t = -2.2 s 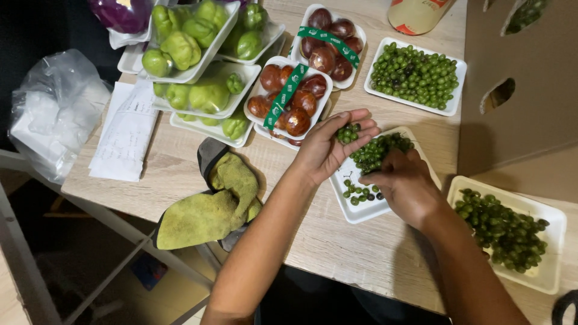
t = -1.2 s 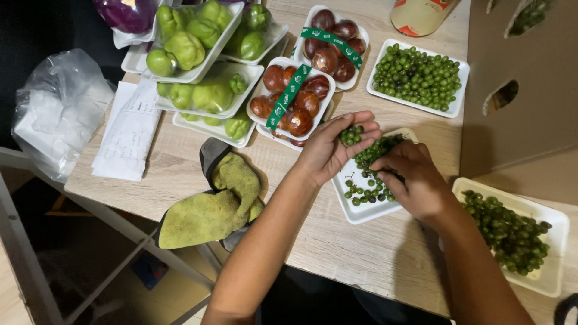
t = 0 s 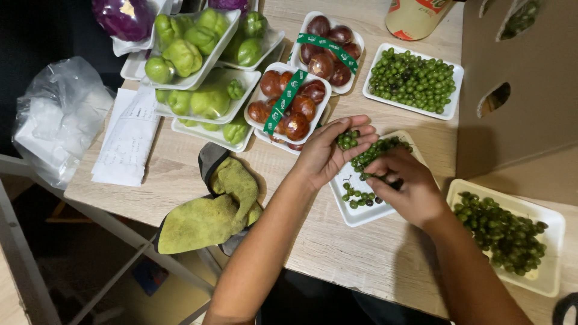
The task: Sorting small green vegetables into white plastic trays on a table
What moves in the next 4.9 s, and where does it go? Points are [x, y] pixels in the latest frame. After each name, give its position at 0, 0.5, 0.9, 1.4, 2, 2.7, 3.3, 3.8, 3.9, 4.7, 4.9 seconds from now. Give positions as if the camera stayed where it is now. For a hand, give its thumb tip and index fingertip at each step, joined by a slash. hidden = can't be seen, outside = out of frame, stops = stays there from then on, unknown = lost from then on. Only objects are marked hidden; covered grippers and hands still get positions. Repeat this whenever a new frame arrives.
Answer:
handful of small green berries: [348, 140] [348, 140] [348, 140] [348, 140] [348, 140] [353, 156] [358, 153] [355, 147] [358, 147] [350, 137] [354, 134]
left hand: [349, 121]/[366, 118] [349, 121]/[367, 117] [349, 121]/[366, 118] [348, 122]/[365, 118] [348, 122]/[365, 119] [364, 143]/[377, 139] [361, 134]/[377, 138] [354, 123]/[360, 131] [362, 136]/[371, 130] [344, 115]/[366, 118] [357, 121]/[369, 114]
right hand: [366, 181]/[368, 168] [375, 180]/[369, 164] [368, 188]/[358, 178] [376, 189]/[382, 173] [380, 178]/[380, 166] [398, 156]/[403, 143] [390, 157]/[396, 140] [405, 154]/[400, 137] [407, 154]/[402, 137] [369, 175]/[364, 168] [364, 180]/[361, 176]

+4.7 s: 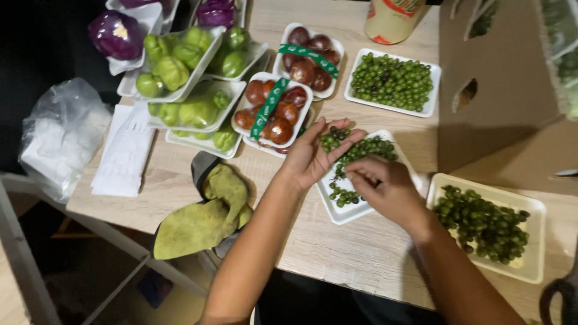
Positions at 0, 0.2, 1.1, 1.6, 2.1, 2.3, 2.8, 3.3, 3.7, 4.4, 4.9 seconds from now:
single small green berry: hidden hidden hidden [443, 80] [443, 80] [443, 80] [413, 89] hidden hidden hidden hidden
left hand: [326, 119]/[347, 120] [338, 123]/[350, 115] [385, 41]/[395, 39] [382, 38]/[396, 23] [382, 39]/[390, 33] [374, 108]/[373, 108] [378, 117]/[368, 119] [362, 89]/[364, 88] [348, 85]/[344, 88] [417, 51]/[423, 53] [435, 62]/[429, 54]
right hand: [350, 173]/[345, 167] [346, 178]/[343, 174] [359, 171]/[358, 174] [359, 170]/[357, 172] [353, 175]/[354, 176] [350, 177]/[349, 179] [351, 178]/[351, 181] [351, 177]/[350, 180] [352, 179]/[349, 181] [346, 190]/[352, 193] [345, 189]/[354, 194]

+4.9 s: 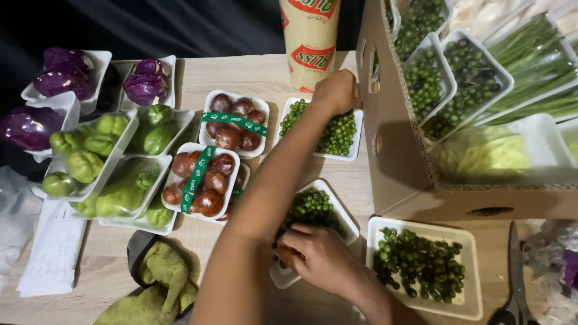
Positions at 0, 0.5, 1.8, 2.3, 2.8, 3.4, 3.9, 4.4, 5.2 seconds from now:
left hand: [358, 103]/[351, 96] [349, 103]/[357, 96] [271, 190]/[278, 182] [273, 190]/[279, 181] [280, 203]/[286, 196] [286, 216]/[289, 207] [278, 197]/[301, 203] [262, 184]/[279, 180] [264, 186]/[280, 180]
right hand: [281, 251]/[290, 254] [275, 257]/[282, 259] [303, 224]/[295, 224] [301, 245]/[297, 238] [298, 226]/[292, 217] [303, 217]/[299, 210] [304, 213]/[300, 210] [303, 236]/[301, 235] [312, 246]/[308, 241]

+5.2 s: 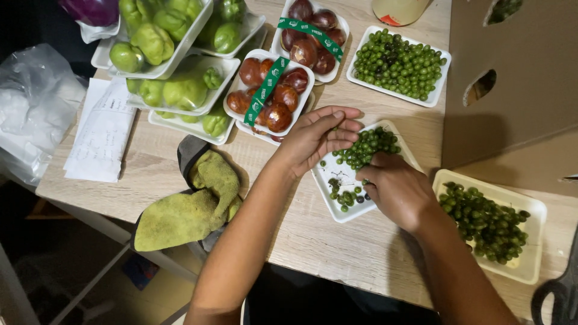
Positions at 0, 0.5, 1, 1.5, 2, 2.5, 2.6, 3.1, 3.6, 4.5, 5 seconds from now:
handful of small green berries: hidden hidden hidden [345, 149] [336, 136] [336, 135] [341, 139] [346, 145] [335, 132] [345, 149] [337, 137]
left hand: [341, 114]/[357, 113] [342, 114]/[359, 113] [344, 115]/[361, 114] [356, 132]/[374, 140] [338, 118]/[358, 123] [341, 118]/[360, 122] [345, 121]/[365, 125] [350, 124]/[372, 135] [338, 114]/[358, 118] [350, 128]/[372, 136] [341, 118]/[361, 122]
right hand: [367, 191]/[361, 186] [368, 181]/[368, 179] [363, 181]/[364, 171] [380, 161]/[374, 149] [379, 164]/[375, 157] [359, 179]/[360, 166] [365, 166]/[369, 155] [378, 149]/[376, 140] [363, 176]/[362, 164] [383, 154]/[380, 150] [366, 181]/[369, 176]

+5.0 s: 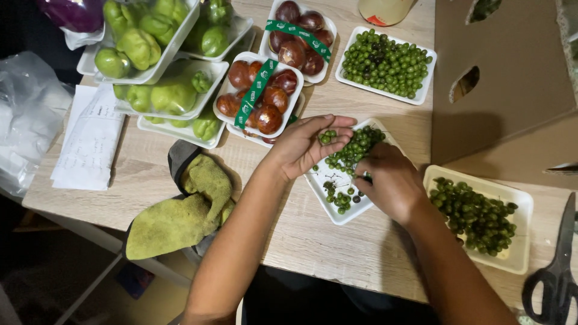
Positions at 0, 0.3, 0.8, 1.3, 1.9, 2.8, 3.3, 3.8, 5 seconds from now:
handful of small green berries: [327, 137] [329, 143] [334, 152] [320, 137] [321, 138] [336, 160] hidden hidden [328, 148]
left hand: [330, 118]/[350, 122] [335, 125]/[354, 130] [345, 131]/[362, 141] [327, 118]/[341, 116] [330, 120]/[344, 120] [351, 138]/[359, 153] [354, 149]/[356, 144] [355, 151]/[355, 146] [341, 122]/[340, 145]
right hand: [357, 179]/[360, 174] [368, 157]/[368, 147] [366, 153]/[363, 139] [366, 177]/[363, 171] [364, 193]/[363, 187] [370, 153]/[363, 147] [362, 157]/[364, 148] [361, 162]/[363, 154] [366, 185]/[365, 178]

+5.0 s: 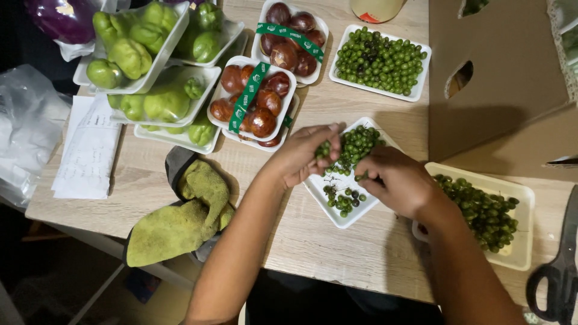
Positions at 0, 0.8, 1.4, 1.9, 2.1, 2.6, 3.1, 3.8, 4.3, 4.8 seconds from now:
handful of small green berries: [323, 150] [335, 164] [325, 145] [325, 145] [324, 145] [326, 146] [330, 150] [319, 139] [331, 156] [324, 142]
left hand: [335, 123]/[335, 146] [343, 135]/[359, 163] [329, 124]/[350, 132] [329, 124]/[349, 131] [329, 123]/[349, 131] [331, 125]/[351, 134] [336, 127]/[359, 138] [323, 120]/[343, 123] [340, 135]/[354, 148] [327, 123]/[341, 129]
right hand: [364, 185]/[363, 178] [355, 162]/[352, 164] [361, 199]/[366, 203] [361, 185]/[353, 178] [362, 182]/[350, 179] [356, 170]/[349, 161] [359, 155]/[357, 135] [348, 175]/[352, 169] [357, 165]/[356, 155] [355, 162]/[350, 154]

